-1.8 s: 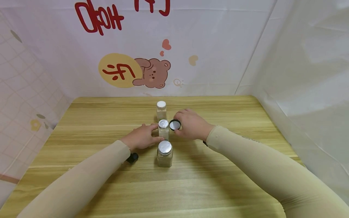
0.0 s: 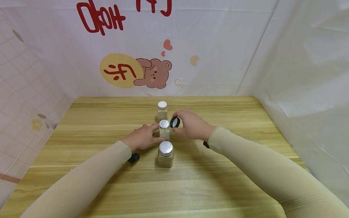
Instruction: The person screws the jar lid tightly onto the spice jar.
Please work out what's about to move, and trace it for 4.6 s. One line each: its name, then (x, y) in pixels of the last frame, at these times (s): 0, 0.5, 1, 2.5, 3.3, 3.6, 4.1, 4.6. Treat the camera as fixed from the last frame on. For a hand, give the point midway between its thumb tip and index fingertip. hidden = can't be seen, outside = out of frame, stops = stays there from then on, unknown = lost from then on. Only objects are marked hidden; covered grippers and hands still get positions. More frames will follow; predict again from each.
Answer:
black jar lid with white liner: (175, 122) (174, 122) (170, 122) (164, 123) stops
right hand: (173, 125) (171, 124) (168, 125) (163, 127) stops

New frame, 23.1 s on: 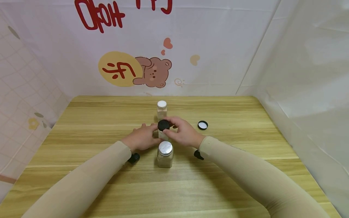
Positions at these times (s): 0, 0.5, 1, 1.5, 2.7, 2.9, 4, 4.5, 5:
left hand: (165, 132) (165, 133) (166, 133) (165, 133) (166, 133) (166, 133) (154, 118) (156, 111) (162, 108)
right hand: (162, 126) (162, 127) (162, 128) (161, 128) (161, 128) (161, 129) (195, 124) (202, 125) (203, 127)

